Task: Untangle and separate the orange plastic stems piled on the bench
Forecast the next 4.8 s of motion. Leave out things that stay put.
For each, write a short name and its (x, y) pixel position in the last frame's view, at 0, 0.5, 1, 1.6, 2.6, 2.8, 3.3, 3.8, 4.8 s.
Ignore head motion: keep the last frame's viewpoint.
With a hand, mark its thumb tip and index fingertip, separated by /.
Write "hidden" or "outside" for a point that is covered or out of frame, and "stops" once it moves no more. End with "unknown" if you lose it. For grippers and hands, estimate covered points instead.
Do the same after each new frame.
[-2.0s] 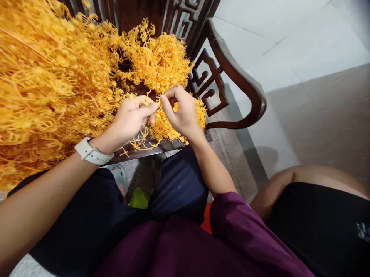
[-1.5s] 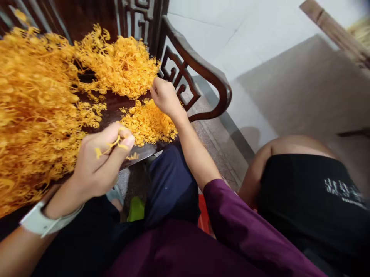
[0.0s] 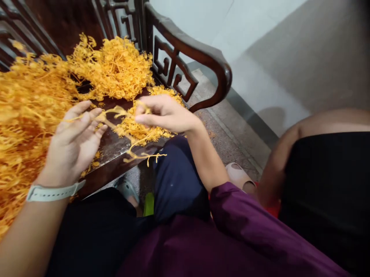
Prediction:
bare orange plastic stem: (132, 132) (210, 122) hidden hidden hidden hidden hidden hidden hidden
orange plastic stem with curly florets: hidden hidden hidden hidden hidden hidden hidden (85, 90) (65, 80)
tangled bunch of orange plastic stems: (116, 68) (116, 68) (116, 68) (110, 72) (114, 66) (114, 68) (95, 63) (104, 70) (115, 71)
left hand: (93, 115)/(89, 105) (115, 128)/(112, 119) (111, 131)/(112, 132) (110, 135)/(112, 136) (100, 80)/(98, 85) (97, 79)/(95, 86) (88, 73)/(93, 83) (94, 98)/(93, 99) (58, 62)/(63, 89)

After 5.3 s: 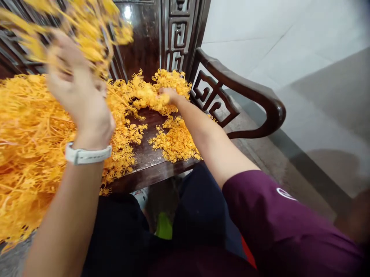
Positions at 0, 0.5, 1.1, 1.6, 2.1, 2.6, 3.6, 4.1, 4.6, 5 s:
orange plastic stem with curly florets: (118, 85) (79, 44) (156, 143) (159, 142) (164, 143) (154, 138) (171, 152) (168, 175) (160, 162) (161, 160)

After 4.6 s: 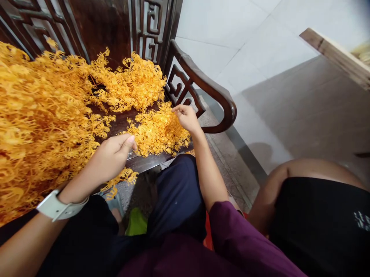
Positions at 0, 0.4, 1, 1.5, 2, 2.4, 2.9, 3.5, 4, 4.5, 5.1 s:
orange plastic stem with curly florets: (126, 158) (127, 155) (131, 151) (132, 175) (124, 169) (126, 152) (127, 134) (136, 138) (124, 131) (121, 128) (121, 142)
left hand: (135, 138)/(134, 150) (137, 139)/(137, 150) (138, 140)/(136, 152) (150, 159)/(143, 173) (141, 149)/(138, 161) (137, 144)/(136, 154) (128, 134)/(130, 138) (132, 145)/(135, 144) (115, 136)/(120, 135) (122, 132)/(114, 139) (133, 138)/(114, 159)
right hand: (177, 112)/(172, 113) (176, 103)/(173, 106) (157, 105)/(159, 113) (177, 94)/(179, 103) (165, 103)/(167, 105) (168, 100)/(168, 111) (148, 114)/(153, 118) (151, 102)/(157, 108) (154, 109)/(158, 113) (144, 115)/(143, 105) (136, 125)/(138, 109)

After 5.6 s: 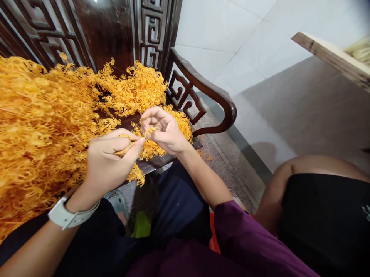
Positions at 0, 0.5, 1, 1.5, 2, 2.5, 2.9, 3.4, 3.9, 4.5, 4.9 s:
orange plastic stem with curly florets: (134, 148) (134, 149) (127, 153) (132, 140) (127, 150) (121, 159) (122, 166) (135, 160) (137, 165) (137, 164) (141, 164)
left hand: (140, 138)/(125, 163) (141, 152)/(126, 170) (133, 129)/(123, 152) (134, 126)/(138, 137) (148, 140)/(139, 155) (138, 141)/(138, 145) (140, 149)/(140, 159) (138, 136)/(138, 148) (137, 132)/(137, 141) (141, 135)/(144, 137) (141, 135)/(138, 144)
right hand: (143, 135)/(144, 117) (146, 139)/(138, 131) (165, 114)/(162, 109) (166, 110)/(164, 114) (140, 130)/(137, 132) (138, 126)/(148, 124) (148, 111)/(156, 119) (172, 108)/(176, 112) (175, 111)/(177, 114) (168, 106)/(171, 115) (146, 142)/(143, 140)

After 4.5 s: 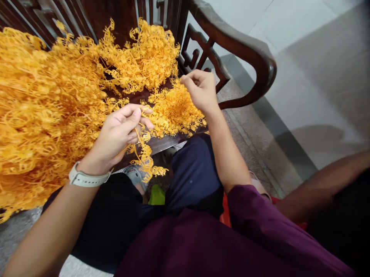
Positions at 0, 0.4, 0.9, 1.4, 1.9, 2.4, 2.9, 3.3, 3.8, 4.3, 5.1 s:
orange plastic stem with curly florets: (143, 142) (147, 142) (146, 136) (146, 130) (151, 143) (145, 132) (141, 120) (138, 122) (137, 139) (139, 142) (131, 132)
left hand: (146, 110)/(150, 114) (145, 109)/(142, 120) (151, 121)/(130, 123) (148, 121)/(147, 123) (148, 134)/(154, 138) (148, 118)/(147, 114) (146, 114)/(139, 107) (143, 121)/(146, 115) (152, 119)/(152, 122) (145, 121)/(143, 128) (140, 106)/(133, 111)
right hand: (179, 74)/(182, 88) (148, 116)/(148, 116) (146, 102)/(154, 104) (141, 106)/(152, 108) (173, 83)/(170, 91) (201, 81)/(202, 82) (163, 92)/(158, 103) (142, 106)/(148, 108) (140, 108)/(146, 107) (139, 103)/(147, 110) (173, 119)/(172, 115)

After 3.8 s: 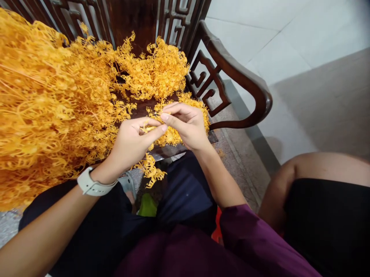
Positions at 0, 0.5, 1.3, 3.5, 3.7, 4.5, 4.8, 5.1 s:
orange plastic stem with curly florets: (149, 146) (149, 149) (142, 138) hidden (136, 127) (141, 129) (150, 135) (154, 135)
left hand: (166, 129)/(165, 132) (158, 130)/(155, 136) (156, 115)/(148, 119) unknown
right hand: (160, 118)/(162, 117) (156, 112)/(162, 120) (177, 130)/(177, 126) (179, 126)/(183, 128) (177, 126)/(181, 124) (165, 102)/(165, 112) (168, 103)/(167, 111) (162, 105)/(167, 114)

